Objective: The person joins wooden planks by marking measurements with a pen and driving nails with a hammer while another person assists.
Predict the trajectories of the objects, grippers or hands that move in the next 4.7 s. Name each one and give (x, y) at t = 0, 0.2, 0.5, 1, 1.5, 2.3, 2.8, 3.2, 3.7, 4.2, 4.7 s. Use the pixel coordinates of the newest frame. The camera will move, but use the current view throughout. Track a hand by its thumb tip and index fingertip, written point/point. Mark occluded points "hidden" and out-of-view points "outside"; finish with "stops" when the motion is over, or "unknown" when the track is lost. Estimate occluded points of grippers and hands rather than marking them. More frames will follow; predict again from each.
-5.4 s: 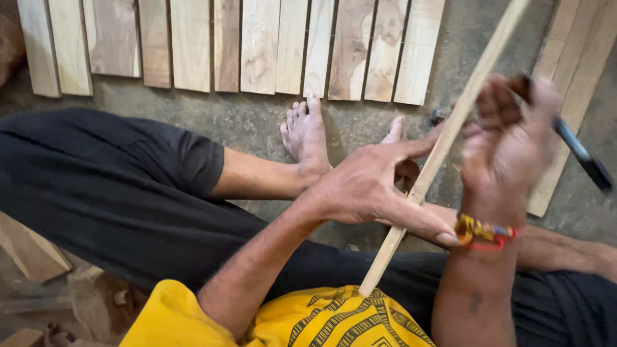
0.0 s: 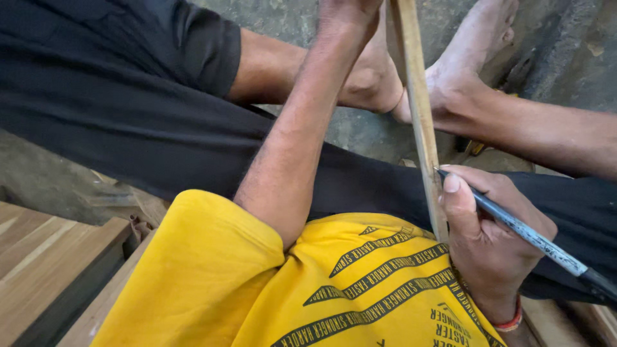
long narrow wooden plank: hidden hidden hidden (403, 61) (293, 7) (255, 55) (257, 51) (273, 67) (291, 64) (284, 50) (280, 66)
blue and black pen: (535, 239) (527, 232) (524, 236) (576, 186) (567, 180) (429, 94) (384, 53) (379, 58) (423, 121) (434, 148) (417, 123)
right hand: (455, 177)/(455, 169) (451, 171)/(452, 164) (449, 169)/(449, 166) (479, 137)/(467, 139) (456, 144)/(449, 142) (336, 64)/(335, 73) (309, 36)/(315, 47) (304, 42)/(310, 47) (338, 88)/(342, 93) (338, 85)/(346, 92) (336, 75)/(351, 84)

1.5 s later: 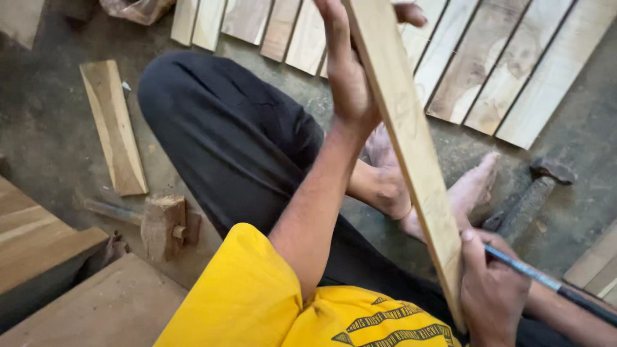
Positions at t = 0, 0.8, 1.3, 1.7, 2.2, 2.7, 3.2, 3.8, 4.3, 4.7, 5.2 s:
long narrow wooden plank: (407, 125) (398, 143) (397, 141) (400, 151) (405, 152) (405, 145) (409, 152) (399, 145) (353, 97) (320, 109) (286, 124)
blue and black pen: (545, 280) (494, 186) (476, 163) (475, 164) (486, 198) (495, 209) (487, 196) (504, 187) (522, 179) (530, 177) (516, 150)
left hand: (331, 14)/outside (383, 21)/(400, 58) (387, 24)/(404, 58) (386, 29)/(404, 59) (375, 30)/(394, 55) (363, 32)/(386, 52) (378, 35)/(403, 52) (360, 26)/(388, 38) (226, 44)/(293, 1) (129, 71)/(169, 12) (150, 47)/(189, 19)
right hand: (470, 236)/(463, 235) (444, 160)/(437, 164) (434, 144)/(430, 150) (433, 146)/(430, 149) (437, 171)/(434, 175) (447, 170)/(440, 175) (447, 165)/(444, 172) (468, 157)/(455, 164) (452, 158)/(450, 157) (491, 171)/(486, 174) (468, 143)/(457, 150)

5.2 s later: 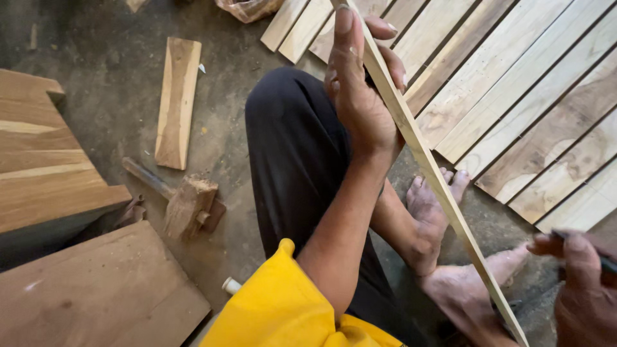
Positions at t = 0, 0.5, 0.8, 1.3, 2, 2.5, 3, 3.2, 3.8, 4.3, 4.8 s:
long narrow wooden plank: (422, 154) (423, 139) (414, 134) (413, 141) (417, 144) (423, 136) (435, 121) (439, 116) (440, 102) (433, 106) (440, 123)
blue and black pen: (607, 264) (518, 180) (505, 175) (499, 170) (500, 180) (526, 208) (542, 202) (541, 218) (494, 217) (498, 222) (578, 213)
left hand: (340, 38)/(381, 27) (378, 46)/(405, 59) (379, 55)/(402, 62) (388, 59)/(403, 74) (385, 54)/(401, 57) (383, 53)/(399, 55) (377, 46)/(417, 45) (365, 49)/(418, 48) (393, 40)/(431, 47) (390, 42)/(426, 57) (379, 39)/(427, 39)
right hand: (557, 237)/(536, 237) (468, 149)/(457, 158) (461, 153)/(453, 158) (460, 152)/(454, 155) (455, 148)/(451, 155) (474, 176)/(467, 176) (490, 165)/(479, 170) (492, 174)/(484, 174) (457, 178)/(470, 164) (468, 175)/(474, 164) (534, 182)/(514, 188)

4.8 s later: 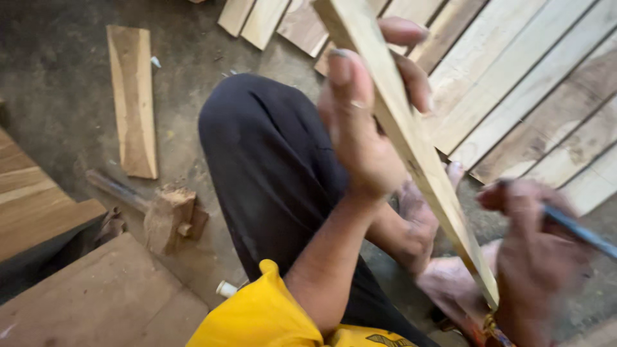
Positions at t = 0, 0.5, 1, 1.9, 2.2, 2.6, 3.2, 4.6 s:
long narrow wooden plank: (424, 169) (440, 200) (604, 224) (534, 242) (528, 238) (528, 233) (537, 217) (542, 208)
blue and black pen: (574, 227) outside outside outside outside (527, 252) (527, 199) (506, 193)
left hand: (340, 70)/(402, 57) (325, 14)/(371, 22) (362, 184)/(358, 175) (413, 289)/(390, 283) (404, 285)/(380, 270) (407, 276)/(384, 264) (401, 264)/(387, 245) (421, 158)/(402, 156)
right hand: (526, 194)/(504, 197) (547, 231)/(544, 225) outside outside (579, 281)/(587, 278) (522, 237)/(519, 241) (505, 222)/(513, 231) (492, 217)/(505, 218)

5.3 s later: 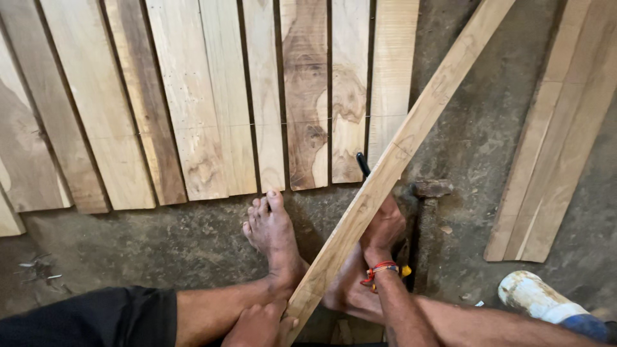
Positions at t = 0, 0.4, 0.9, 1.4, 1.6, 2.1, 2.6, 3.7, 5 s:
long narrow wooden plank: (400, 156) (390, 154) (386, 160) (383, 163) (382, 161) (390, 155) (391, 160) (390, 159) (378, 169)
left hand: (293, 321)/(286, 302) (281, 235)/(273, 224) (269, 190)/(262, 191) (266, 189)/(261, 191) (267, 190)/(262, 191) (286, 304)/(283, 295) (288, 318)/(281, 303) (287, 319)/(279, 306) (292, 311)/(285, 295)
right hand: (371, 194)/(373, 192) (364, 195)/(367, 192) (361, 193)/(367, 187) (360, 194)/(365, 191) (359, 193)/(364, 192) (360, 194)/(364, 193) (361, 194)/(366, 197) (362, 195)/(366, 199) (365, 188)/(370, 177)

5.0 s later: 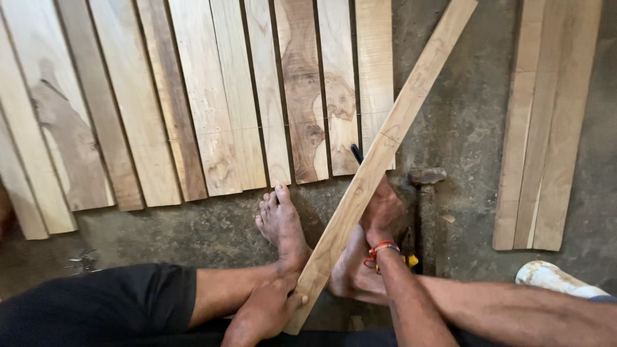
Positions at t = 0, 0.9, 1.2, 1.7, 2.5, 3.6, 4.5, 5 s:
long narrow wooden plank: (378, 161) (374, 156) (375, 162) (382, 164) (387, 167) (407, 194) (365, 173) (375, 161)
blue and black pen: (358, 154) (388, 159) (400, 157) (399, 158) (405, 157) outside (504, 195) (458, 189)
left hand: (304, 297)/(298, 285) (303, 292)/(296, 278) (304, 292)/(297, 277) (307, 293)/(295, 281) (308, 292)/(296, 278) (283, 279)/(271, 262) (256, 240)/(238, 223) (251, 250)/(241, 240)
right hand: (368, 180)/(373, 171) (381, 167)/(383, 179) (391, 166)/(381, 175) (380, 170)/(385, 177) (382, 169)/(389, 176) (584, 217)/(583, 220) (483, 203)/(477, 197) (442, 194)/(446, 195)

